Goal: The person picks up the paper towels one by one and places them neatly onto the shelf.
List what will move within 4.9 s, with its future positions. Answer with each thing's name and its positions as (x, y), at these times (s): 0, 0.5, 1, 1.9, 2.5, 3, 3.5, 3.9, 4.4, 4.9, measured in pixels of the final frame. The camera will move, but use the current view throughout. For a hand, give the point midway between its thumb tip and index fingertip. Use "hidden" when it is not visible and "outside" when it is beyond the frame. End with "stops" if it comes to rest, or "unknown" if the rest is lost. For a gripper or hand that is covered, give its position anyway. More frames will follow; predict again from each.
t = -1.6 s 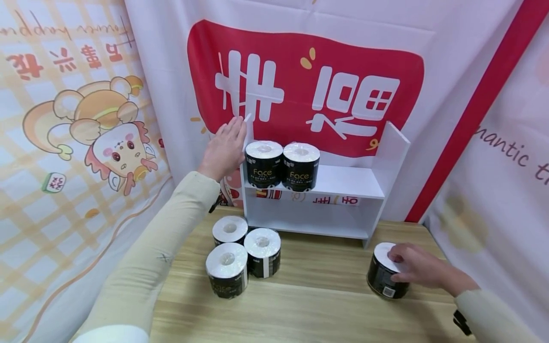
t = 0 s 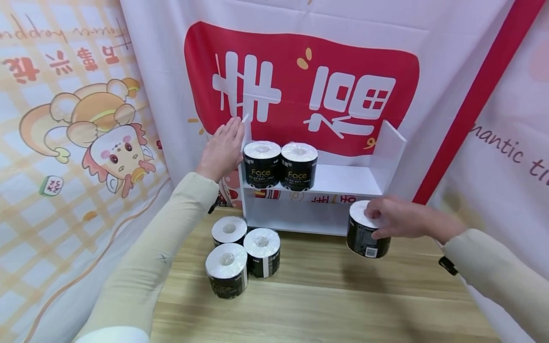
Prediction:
black-wrapped paper roll: (368, 230) (361, 207) (349, 184) (340, 163) (335, 168) (334, 170) (334, 170) (334, 171) (335, 170) (338, 173)
right hand: (363, 229) (357, 207) (345, 185) (335, 163) (329, 168) (327, 169) (327, 166) (327, 166) (328, 164) (334, 155)

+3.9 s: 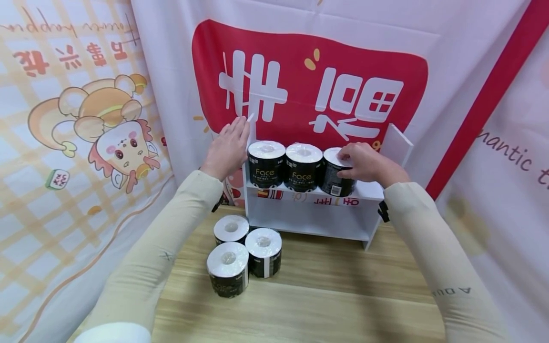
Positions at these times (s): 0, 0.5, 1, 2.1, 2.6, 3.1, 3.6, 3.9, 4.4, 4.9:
right hand: (332, 167) (333, 165) (339, 157) (386, 154) (394, 162) stops

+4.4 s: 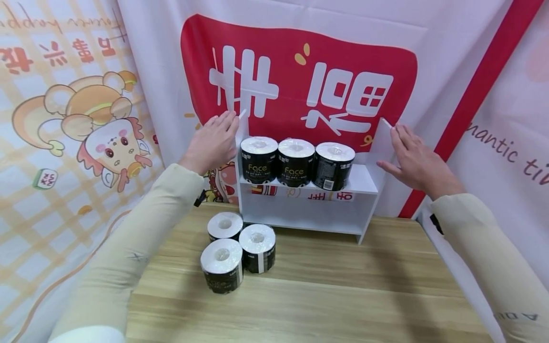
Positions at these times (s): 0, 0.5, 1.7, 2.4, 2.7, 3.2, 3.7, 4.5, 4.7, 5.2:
left hand: (232, 135) (232, 152) (244, 208) (258, 236) (260, 244) (258, 248) (257, 251) (259, 250) (259, 250) (262, 241)

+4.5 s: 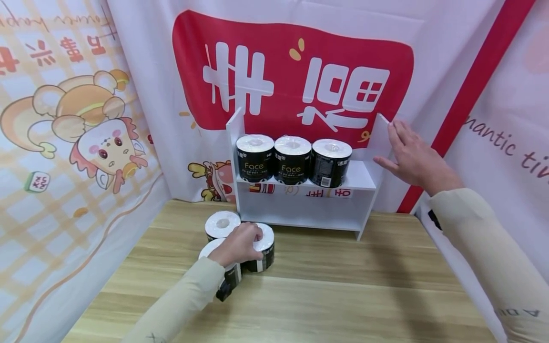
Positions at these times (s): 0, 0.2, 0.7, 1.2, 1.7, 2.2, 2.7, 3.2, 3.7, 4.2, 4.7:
black-wrapped paper roll: (257, 248) (258, 247) (260, 237) (262, 228) (265, 221) (263, 214) (260, 210) (259, 208) stops
left hand: (257, 249) (257, 249) (260, 240) (261, 230) (263, 222) (261, 215) (259, 211) (257, 209) (256, 208) stops

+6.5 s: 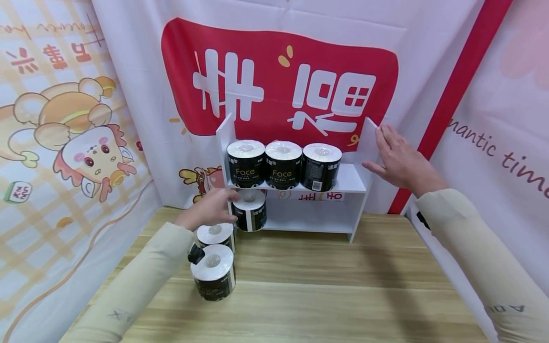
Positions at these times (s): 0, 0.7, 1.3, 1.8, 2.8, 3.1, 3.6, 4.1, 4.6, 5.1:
black-wrapped paper roll: (214, 272) (214, 272) (214, 272) (214, 273) (214, 273) (214, 273) (217, 272) (221, 271) (225, 265) (233, 261)
left hand: (236, 209) (222, 232) (211, 258) (208, 274) (213, 277) (213, 277) (217, 276) (220, 274) (224, 270) (233, 265)

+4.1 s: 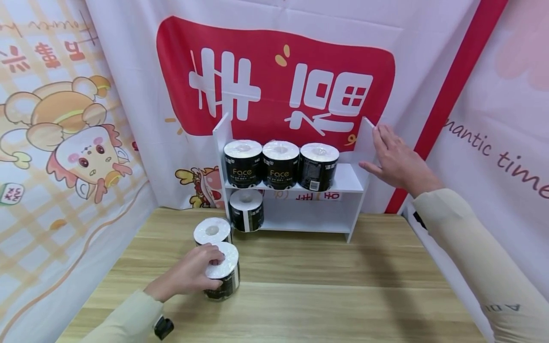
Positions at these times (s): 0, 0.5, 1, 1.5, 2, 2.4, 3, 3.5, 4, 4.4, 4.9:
black-wrapped paper roll: (219, 272) (223, 266) (231, 261) (243, 257) (254, 253) (265, 247) (273, 240) (278, 233) (278, 227) (276, 217) (278, 214)
left hand: (218, 275) (222, 271) (231, 266) (242, 261) (254, 258) (263, 253) (273, 245) (277, 238) (277, 231) (275, 223) (277, 219)

